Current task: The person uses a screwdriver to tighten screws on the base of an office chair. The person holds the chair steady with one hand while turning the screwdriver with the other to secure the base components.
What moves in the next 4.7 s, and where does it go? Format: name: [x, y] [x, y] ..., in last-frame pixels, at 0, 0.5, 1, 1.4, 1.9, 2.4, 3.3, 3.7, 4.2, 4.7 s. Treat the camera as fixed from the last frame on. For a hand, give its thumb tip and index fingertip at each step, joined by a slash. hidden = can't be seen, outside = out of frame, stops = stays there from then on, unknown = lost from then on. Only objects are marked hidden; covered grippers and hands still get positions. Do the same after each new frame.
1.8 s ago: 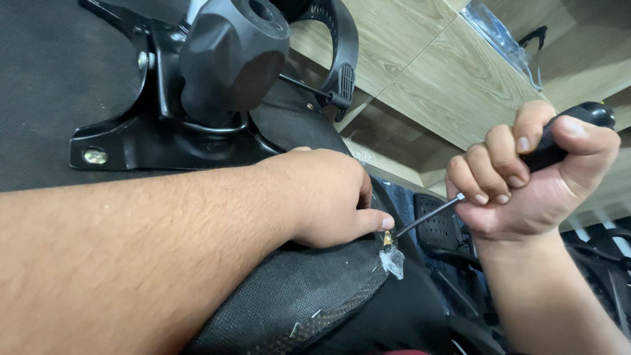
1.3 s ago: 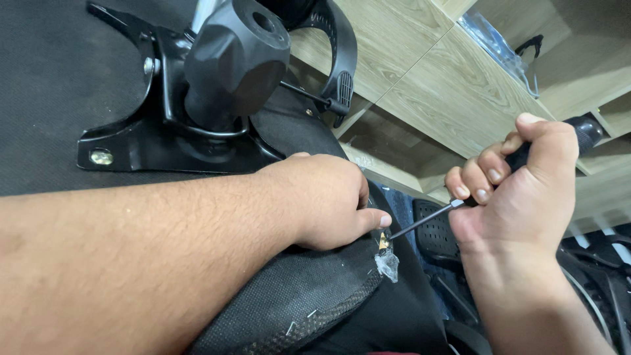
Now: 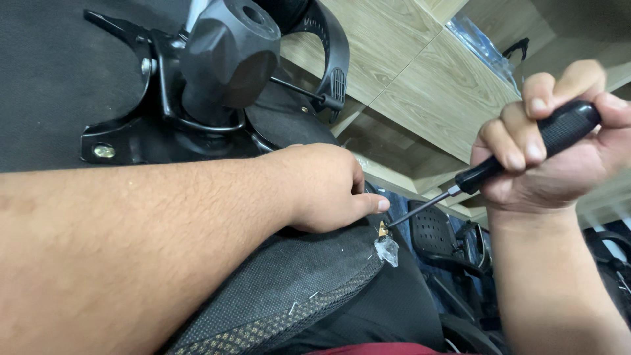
black-handled screwdriver: [488, 170] [468, 165] [458, 158] [456, 177] [476, 178] [483, 149] [434, 107] [441, 80] [382, 44] [370, 54]
left hand: [383, 210]/[348, 204] [379, 210]/[341, 205] [376, 197]/[339, 199] [375, 193]/[338, 200] [363, 199]/[343, 200] [358, 205]/[339, 205] [306, 140]/[302, 69] [308, 130]/[297, 91] [312, 129]/[306, 95] [308, 133]/[300, 96]
right hand: [623, 87]/[563, 110] [628, 66]/[542, 123] [562, 41]/[515, 92] [598, 55]/[530, 112] [575, 85]/[550, 116] [589, 74]/[560, 99] [513, 54]/[498, 71] [550, 15]/[511, 47] outside outside/[412, 5]

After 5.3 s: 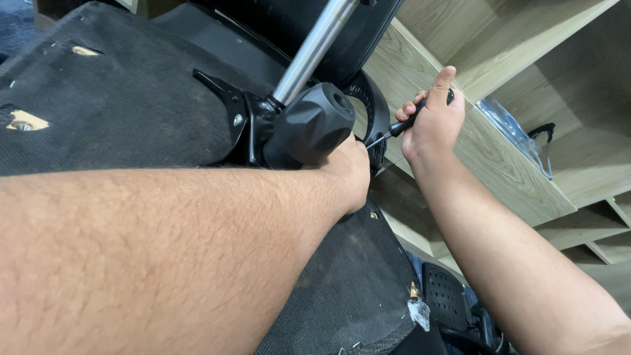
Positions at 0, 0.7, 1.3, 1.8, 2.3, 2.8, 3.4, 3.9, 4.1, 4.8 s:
black-handled screwdriver: [402, 125] [401, 125] [393, 121] [395, 122] [396, 129] [389, 126] [382, 110] [389, 119] [388, 123] [375, 111]
left hand: [350, 194]/[349, 158] [347, 196]/[350, 154] [343, 197]/[344, 160] [344, 195]/[349, 160] [344, 197]/[345, 161] [343, 200]/[346, 158] [343, 201]/[346, 166] [343, 196]/[345, 174] [342, 197]/[343, 168] [340, 200]/[343, 179]
right hand: [455, 69]/[437, 89] [448, 67]/[435, 85] [428, 59]/[428, 82] [434, 60]/[429, 82] [439, 69]/[429, 89] [423, 63]/[416, 82] [408, 57]/[396, 62] [423, 60]/[418, 81] [424, 65]/[419, 85] [393, 50]/[392, 66]

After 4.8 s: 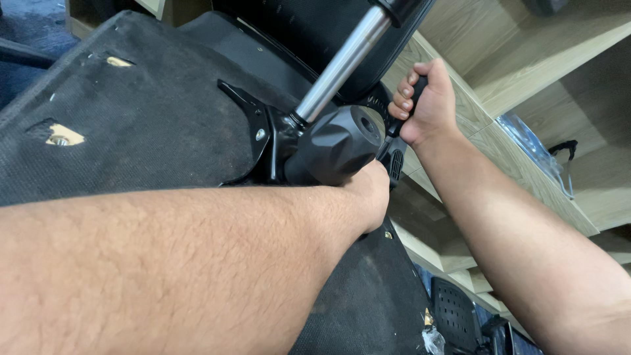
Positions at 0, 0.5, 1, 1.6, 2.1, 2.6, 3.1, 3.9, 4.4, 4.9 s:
black-handled screwdriver: [397, 124] [399, 121] [415, 133] [421, 141] [418, 140] [414, 139] [416, 141] [416, 136] [426, 169] [456, 204]
left hand: [357, 211]/[361, 190] [359, 211]/[361, 189] [363, 191]/[365, 174] [361, 191]/[364, 172] [360, 196]/[364, 176] [362, 196]/[367, 174] [364, 197]/[371, 174] [366, 199]/[374, 172] [363, 206]/[373, 179] [367, 224]/[372, 206]
right hand: [420, 64]/[418, 81] [421, 66]/[420, 78] [458, 78]/[451, 96] [465, 90]/[458, 106] [463, 90]/[456, 109] [445, 92]/[444, 105] [445, 103]/[446, 115] [449, 99]/[448, 112] [477, 156]/[474, 168] [536, 179]/[527, 194]

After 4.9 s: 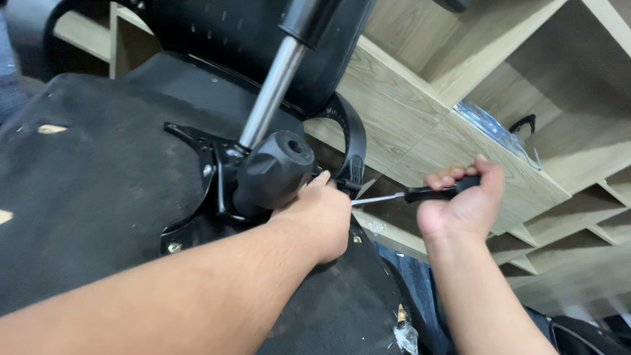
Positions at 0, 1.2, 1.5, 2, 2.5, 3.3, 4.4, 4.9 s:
black-handled screwdriver: [416, 194] [368, 179] [353, 184] [354, 190] [356, 201] [360, 190] [363, 201] [363, 200]
left hand: [332, 229]/[337, 210] [435, 322]/[437, 239] [428, 328]/[431, 239] [397, 349]/[405, 248] outside/[395, 251] [364, 253]/[334, 177] [343, 252]/[333, 187] [344, 253]/[333, 189]
right hand: [482, 159]/[477, 173] [450, 132]/[420, 147] [397, 148]/[386, 161] [387, 185]/[392, 171] [389, 182]/[387, 186] [391, 181]/[389, 174] [396, 175]/[388, 183] [396, 183]/[391, 183]

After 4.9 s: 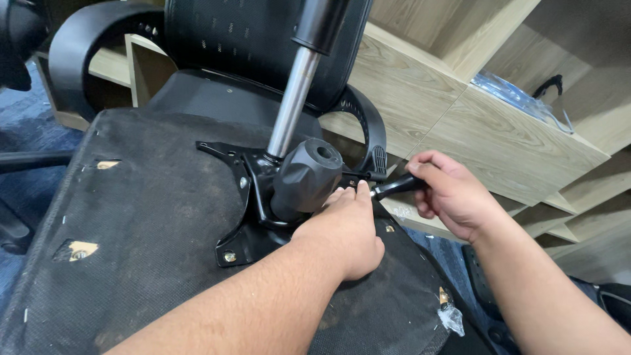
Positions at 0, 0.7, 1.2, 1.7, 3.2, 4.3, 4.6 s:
right hand: [416, 168]/[411, 169] [427, 161]/[414, 165] [427, 171]/[424, 156] [437, 172]/[428, 157] [440, 167]/[428, 158] [442, 164]/[428, 161] [432, 170]/[425, 159]

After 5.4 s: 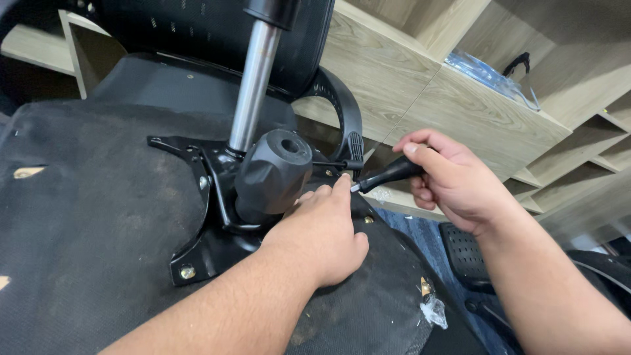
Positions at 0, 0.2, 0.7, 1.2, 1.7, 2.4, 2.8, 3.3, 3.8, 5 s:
right hand: [408, 150]/[398, 150] [417, 161]/[409, 142] [415, 160]/[403, 151] [424, 141]/[401, 151] [419, 140]/[394, 150] [424, 171]/[413, 150] [419, 163]/[408, 148] [426, 163]/[415, 144] [430, 162]/[412, 150] [416, 153]/[413, 146]

